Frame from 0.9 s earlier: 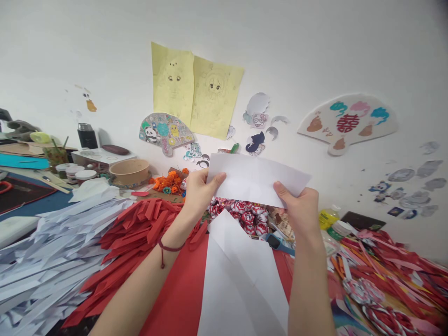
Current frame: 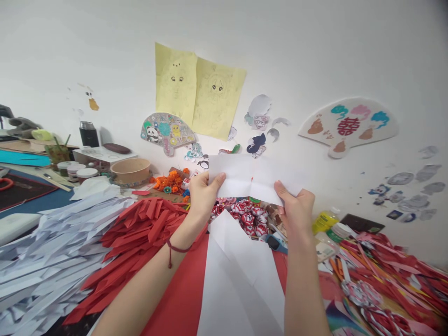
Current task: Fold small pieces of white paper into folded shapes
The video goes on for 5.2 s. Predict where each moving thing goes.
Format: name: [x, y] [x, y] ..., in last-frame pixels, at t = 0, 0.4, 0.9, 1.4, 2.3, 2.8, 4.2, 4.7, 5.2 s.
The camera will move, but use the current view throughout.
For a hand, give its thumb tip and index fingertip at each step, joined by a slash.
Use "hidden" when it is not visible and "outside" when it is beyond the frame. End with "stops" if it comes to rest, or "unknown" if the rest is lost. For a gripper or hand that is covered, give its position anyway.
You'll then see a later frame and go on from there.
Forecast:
small white paper piece: [231, 175] [216, 162] [242, 185] [240, 184] [238, 192] [231, 189] [248, 185] [243, 188] [244, 188]
white paper squares: [276, 180] [292, 188] [268, 185] [249, 188] [243, 198] [238, 239] [236, 246] stops
left hand: [226, 174]/[223, 180] [213, 165]/[212, 165] [233, 178]/[228, 186] [225, 172]/[221, 177] [224, 178]/[222, 173] [220, 176]/[219, 173] [239, 180]/[233, 191] [242, 179]/[243, 179] [242, 184]/[241, 182]
right hand: [275, 182]/[279, 188] [291, 181]/[294, 187] [253, 188]/[249, 190] unknown

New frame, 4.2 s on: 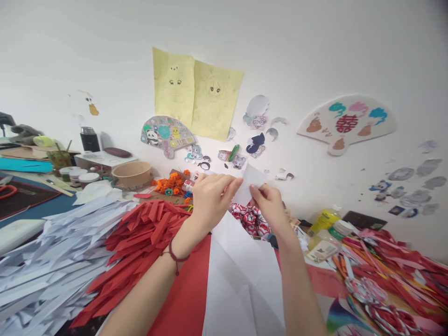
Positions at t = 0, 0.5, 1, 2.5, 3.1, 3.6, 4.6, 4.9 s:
small white paper piece: [249, 185] [243, 188] [244, 188] [243, 189] [243, 190] [243, 191] [243, 195] [239, 199]
left hand: [239, 181]/[234, 192] [242, 180]/[243, 179] [242, 184]/[241, 182] [240, 187]/[239, 186] [241, 188]/[239, 188] [242, 188]/[239, 190] [243, 193]/[239, 196] [240, 188]/[240, 189]
right hand: [250, 184]/[253, 200] [245, 188]/[250, 200] [246, 192]/[250, 202] [251, 187]/[251, 201] [251, 187]/[253, 201] [251, 188]/[252, 201] [253, 190]/[255, 205] [248, 194]/[256, 208]

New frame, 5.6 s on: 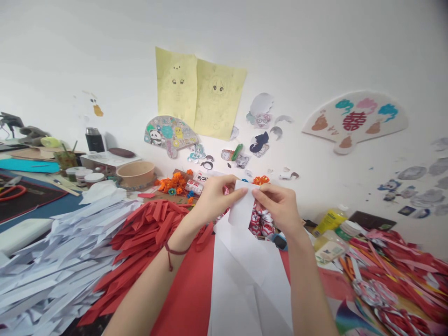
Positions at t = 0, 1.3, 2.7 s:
small white paper piece: [242, 203] [252, 194] [254, 195]
left hand: [245, 189]/[239, 196] [254, 197]/[249, 200] [256, 196]/[249, 203]
right hand: [254, 192]/[256, 199] [264, 182]/[261, 188] [268, 181]/[266, 188]

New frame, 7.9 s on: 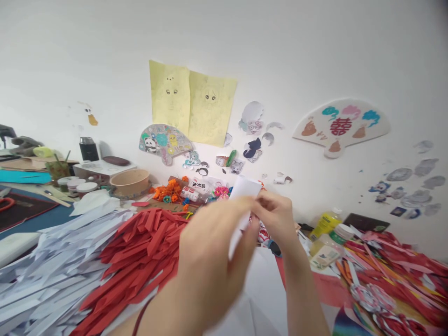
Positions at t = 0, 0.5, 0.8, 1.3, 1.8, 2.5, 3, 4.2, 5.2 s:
small white paper piece: [244, 194] [229, 218] [229, 223] [231, 221] [234, 220] [240, 214] [244, 207] [250, 198] [256, 195]
left hand: [243, 218]/[243, 194] [233, 197]/[231, 193] [233, 194]/[230, 194] [230, 191]/[224, 202] [228, 190]/[224, 201] [235, 198]/[228, 211] [238, 199]/[229, 215] [241, 203]/[229, 219] [239, 205]/[240, 219]
right hand: [246, 200]/[249, 208] [232, 212]/[238, 222] [232, 213]/[238, 224] [231, 211]/[245, 225] [234, 211]/[247, 222] [241, 206]/[250, 218] [244, 201]/[253, 214] [252, 194]/[259, 209] [263, 190]/[267, 205]

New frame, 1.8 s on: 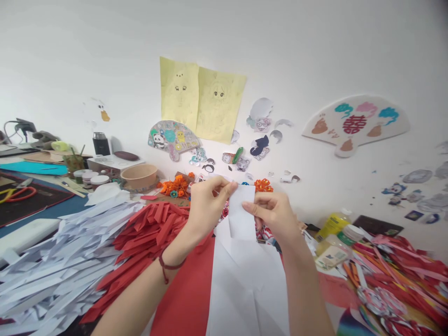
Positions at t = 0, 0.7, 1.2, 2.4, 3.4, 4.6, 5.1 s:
small white paper piece: [242, 213] [249, 207] [252, 201] [258, 193] [265, 190] [254, 185] [249, 194]
left hand: [238, 183]/[233, 194] [244, 191]/[236, 205] [246, 193]/[237, 208] [249, 197]/[236, 212] [247, 200]/[247, 213] [258, 204]/[251, 189] [240, 193]/[239, 192]
right hand: [243, 204]/[255, 216] [249, 200]/[258, 212] [253, 195]/[261, 208] [261, 188]/[267, 204] [272, 185]/[276, 201] [256, 192]/[251, 173] [252, 188]/[245, 180]

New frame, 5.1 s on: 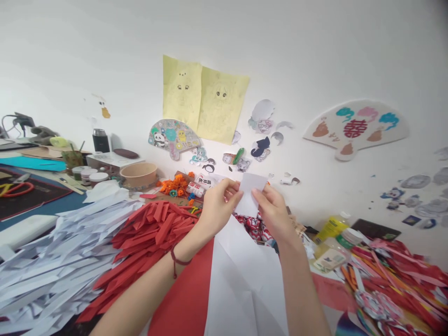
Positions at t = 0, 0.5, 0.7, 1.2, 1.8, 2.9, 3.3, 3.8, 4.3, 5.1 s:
small white paper piece: [250, 194] [252, 204] [252, 209] [247, 210] [244, 201] [237, 207] [236, 212] [237, 199] [245, 212] [230, 232]
left hand: [241, 193]/[240, 193] [246, 196]/[246, 201] [245, 199]/[245, 205] [241, 201]/[241, 206] [227, 200]/[227, 204] [231, 197]/[232, 200] [232, 200]/[230, 203] [221, 191]/[225, 195] [234, 205]/[232, 209] [223, 235]/[223, 238]
right hand: [254, 189]/[246, 181] [249, 196]/[249, 192] [251, 194]/[250, 196] [253, 194]/[251, 193] [256, 189]/[255, 190] [242, 200]/[238, 201] [241, 205]/[239, 209] [251, 202]/[249, 204] [251, 193]/[245, 196] [233, 235]/[232, 236]

